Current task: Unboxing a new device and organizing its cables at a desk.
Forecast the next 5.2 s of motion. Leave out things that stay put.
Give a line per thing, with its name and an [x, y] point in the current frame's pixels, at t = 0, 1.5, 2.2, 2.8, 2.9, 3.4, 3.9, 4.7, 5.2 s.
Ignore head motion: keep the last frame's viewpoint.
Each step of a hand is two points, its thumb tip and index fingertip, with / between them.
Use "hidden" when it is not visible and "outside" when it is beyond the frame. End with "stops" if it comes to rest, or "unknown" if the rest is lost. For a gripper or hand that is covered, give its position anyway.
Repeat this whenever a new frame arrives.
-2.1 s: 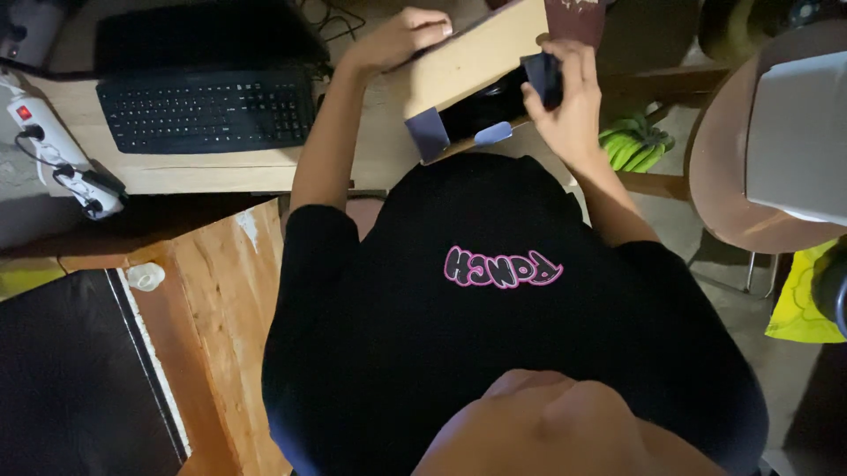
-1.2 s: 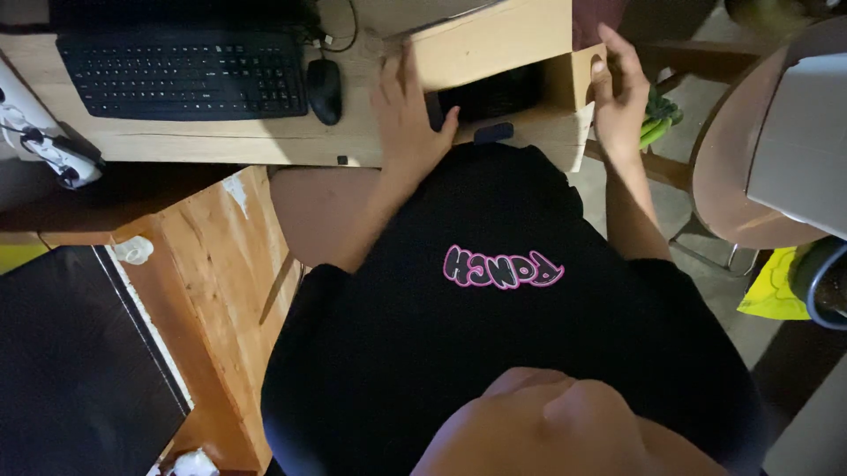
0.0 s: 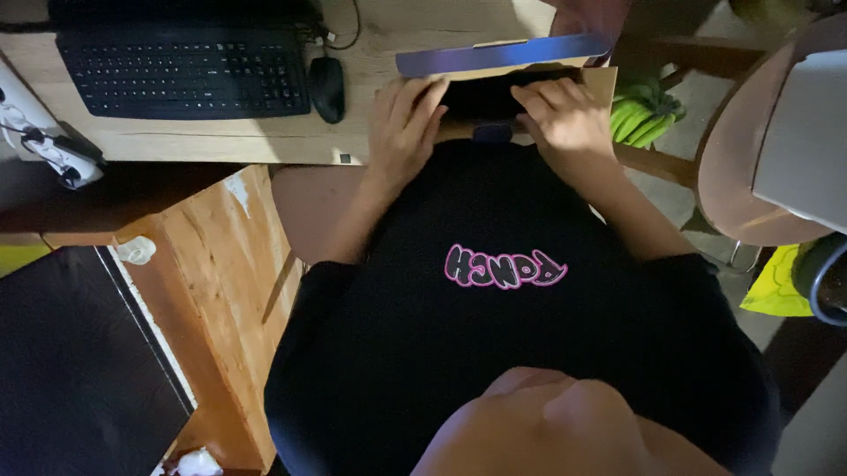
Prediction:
blue cardboard product box: [500, 93] [503, 82] [501, 88] [502, 94] [504, 94] [506, 100] [509, 92] [476, 76] [450, 61]
coiled thick black power cable: hidden hidden hidden hidden hidden hidden hidden [505, 107] [588, 60]
black cable bundle with blue connectors: [483, 98] [470, 101] [467, 108] [464, 110] [464, 110] [470, 116] [473, 116] [487, 106] [554, 57]
left hand: [437, 114]/[440, 84] [467, 141]/[432, 55] [466, 145]/[434, 55] [465, 154]/[439, 59] [465, 153]/[440, 60] [455, 151]/[421, 75] [449, 143]/[437, 97] [422, 133]/[402, 51] [395, 133]/[373, 31]
right hand: [526, 120]/[521, 91] [511, 127]/[504, 79] [508, 139]/[495, 100] [490, 139]/[486, 94] [492, 139]/[487, 93] [493, 146]/[492, 101] [491, 146]/[484, 97] [510, 147]/[512, 87] [607, 97]/[615, 56]

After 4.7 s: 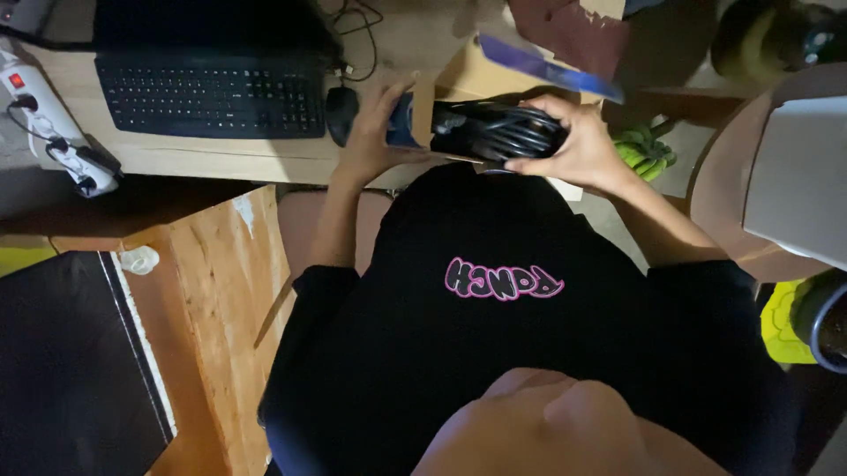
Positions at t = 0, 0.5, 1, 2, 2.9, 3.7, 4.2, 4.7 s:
blue cardboard product box: [483, 103] [458, 90] [446, 82] [492, 99] [504, 68] [506, 67] [494, 129] [485, 129]
maroon cloth: [572, 33] [572, 33] [572, 33] [572, 33] [572, 33] [778, 97] [608, 121] [598, 148]
coiled white cable: hidden [619, 160] [648, 138] [544, 136] stops
coiled thick black power cable: [510, 132] [587, 91] [644, 78] hidden hidden hidden hidden hidden
black cable bundle with blue connectors: [492, 130] [606, 101] [689, 99] [574, 131] [622, 127] stops
left hand: [431, 155]/[415, 79] [405, 154]/[388, 61] [389, 151]/[369, 69] [414, 131]/[388, 90] [436, 111]/[405, 64] [438, 125]/[408, 43] [435, 166]/[451, 86] [441, 156]/[458, 95]
right hand: [514, 169]/[517, 114] [605, 124]/[612, 87] [670, 125]/[684, 91] [564, 120]/[568, 130] [560, 135]/[567, 134] [687, 126]/[719, 128] [556, 133]/[532, 127] [547, 154]/[542, 136]

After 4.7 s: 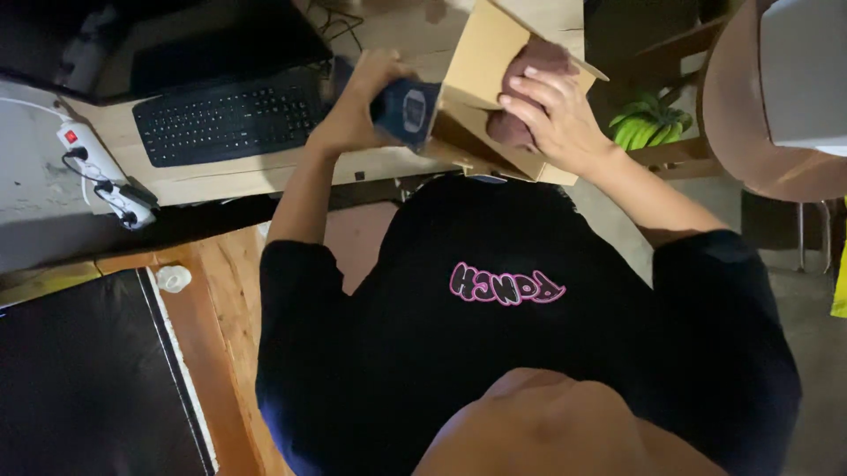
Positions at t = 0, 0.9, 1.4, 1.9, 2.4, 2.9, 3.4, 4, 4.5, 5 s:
blue cardboard product box: [450, 106] [435, 103] [429, 111] [420, 86] [426, 77] [453, 58] [520, 70] [471, 45] [445, 26] outside
maroon cloth: [529, 90] [497, 132] [480, 144] [501, 158] [510, 143] [560, 113] [502, 183] [524, 110] [539, 59] [518, 48]
left hand: [414, 140]/[415, 77] [409, 136]/[394, 90] [425, 162]/[408, 105] [416, 132]/[427, 97] [429, 125]/[422, 88] [419, 107]/[395, 76] [361, 95]/[348, 35] [413, 120]/[394, 63] [404, 95]/[384, 77] [414, 93]/[395, 89]
right hand: [520, 120]/[502, 100] [512, 143]/[489, 132] [486, 158]/[488, 169] [512, 124]/[494, 127] [525, 157]/[512, 144] [525, 130]/[578, 45] [574, 100]/[542, 91] [539, 122]/[587, 60] [512, 56]/[526, 40] [500, 56]/[513, 18]

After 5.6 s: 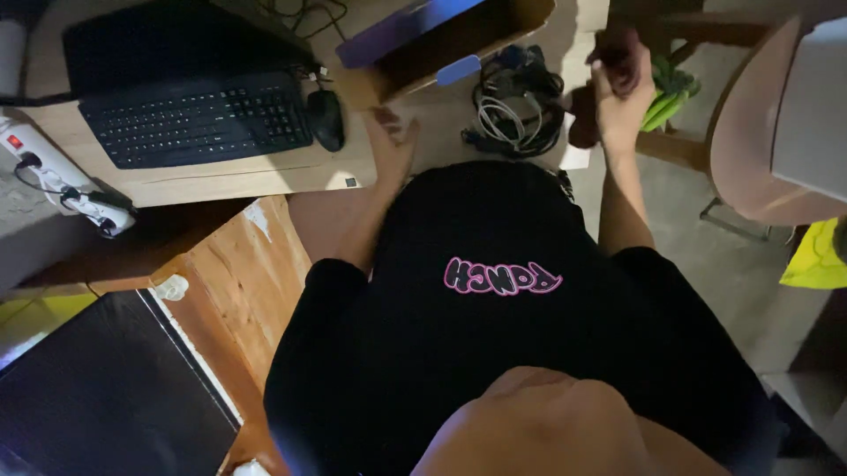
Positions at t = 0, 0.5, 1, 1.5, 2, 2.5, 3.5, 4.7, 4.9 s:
maroon cloth: [606, 79] [571, 121] [583, 127] [564, 119] [580, 116] [573, 89] [513, 75] [441, 154] [441, 154]
coiled white cable: [506, 119] [517, 99] [514, 97] [509, 99] [483, 109] [501, 145] [453, 166] [440, 127] [440, 121]
left hand: [417, 120]/[388, 104] [499, 138]/[503, 118] [499, 130]/[505, 119] [475, 115]/[490, 105] [459, 112]/[457, 107] [445, 91]/[469, 116] [433, 103]/[445, 95] [428, 100]/[423, 78] [425, 92]/[413, 63]
right hand: [592, 65]/[613, 35] [551, 122]/[569, 106] [564, 122]/[581, 109] [547, 118]/[567, 109] [562, 113]/[579, 98] [549, 91]/[567, 63] [516, 89]/[526, 63] [541, 54]/[548, 34] [539, 57]/[544, 39]

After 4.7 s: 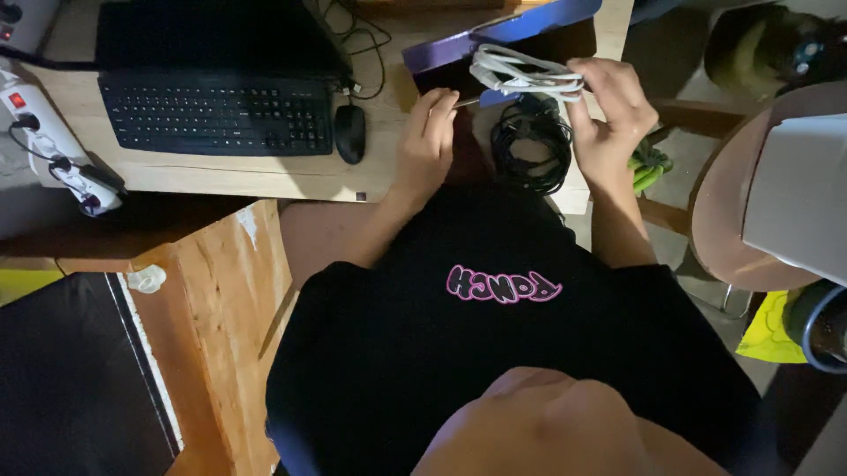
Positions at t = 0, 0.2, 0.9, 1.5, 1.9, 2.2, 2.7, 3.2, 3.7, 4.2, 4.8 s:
blue cardboard product box: [492, 59] [491, 56] [488, 63] [490, 69] [492, 72] [491, 78] [492, 91] [494, 97] [522, 68] stops
coiled white cable: [525, 73] [524, 76] [513, 54] hidden hidden hidden hidden hidden hidden hidden hidden
coiled thick black power cable: [532, 151] [532, 151] [532, 151] [532, 151] [532, 151] [532, 151] [532, 151] [532, 151] [532, 151] [544, 160] [562, 152]
left hand: [452, 113]/[453, 91] [450, 107]/[445, 77] [460, 118]/[430, 69] [458, 125]/[439, 69] [459, 130]/[441, 74] [461, 147]/[446, 87] [445, 163]/[453, 122] [443, 173]/[455, 131] [475, 167]/[474, 151] [524, 183]/[529, 167] [530, 166]/[533, 130]
right hand: [566, 82]/[576, 64] [562, 86]/[570, 70] [553, 52]/[552, 30] [531, 78]/[521, 75] [525, 90]/[527, 94] [522, 101]/[524, 102] [518, 120]/[519, 116] [518, 127]/[515, 119] [571, 158]/[569, 159] [556, 177]/[577, 168] [586, 161]/[594, 152]

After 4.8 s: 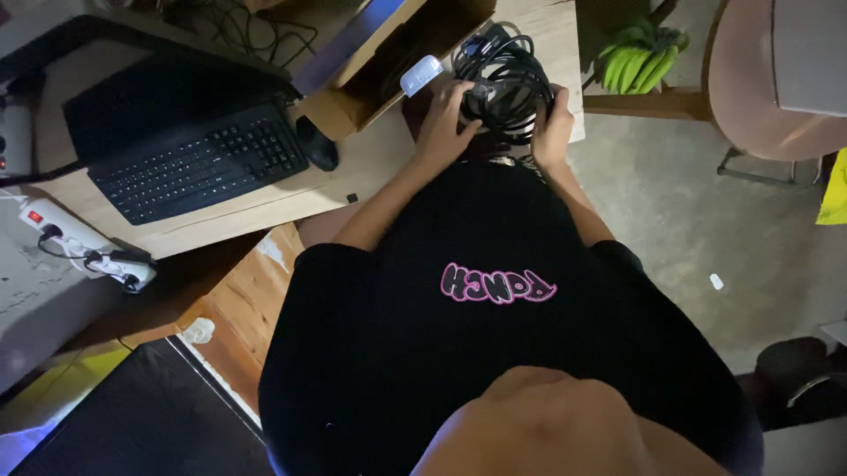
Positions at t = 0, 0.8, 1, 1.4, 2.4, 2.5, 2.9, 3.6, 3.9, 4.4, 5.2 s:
blue cardboard product box: [390, 59] [390, 59] [390, 59] [390, 59] [390, 59] [390, 59] [390, 59] [380, 79] [395, 90] [383, 96] [393, 103]
maroon cloth: [417, 114] [417, 114] [417, 112] [417, 111] [460, 107] [460, 110] [390, 173] stops
coiled thick black power cable: [506, 100] [513, 97] [492, 97] [401, 105] [376, 87] [360, 89] [379, 104] [348, 120] [375, 125] [378, 122] hidden
left hand: [480, 124]/[471, 85] [498, 109]/[486, 66] [476, 117]/[474, 88] [386, 123]/[377, 110] [369, 131]/[354, 109] [347, 131]/[330, 108] [364, 131]/[355, 115] [344, 138]/[324, 124] [372, 160]/[333, 129] [372, 162]/[322, 116] [370, 164]/[333, 121]
right hand: [542, 98]/[547, 86] [545, 95]/[543, 84] [535, 75]/[532, 62] [440, 136]/[433, 121] [473, 103]/[482, 93] [466, 117]/[471, 100] [443, 92]/[431, 39] [435, 83]/[393, 83] [451, 94]/[418, 87] [433, 93]/[402, 94] [466, 93]/[461, 95]

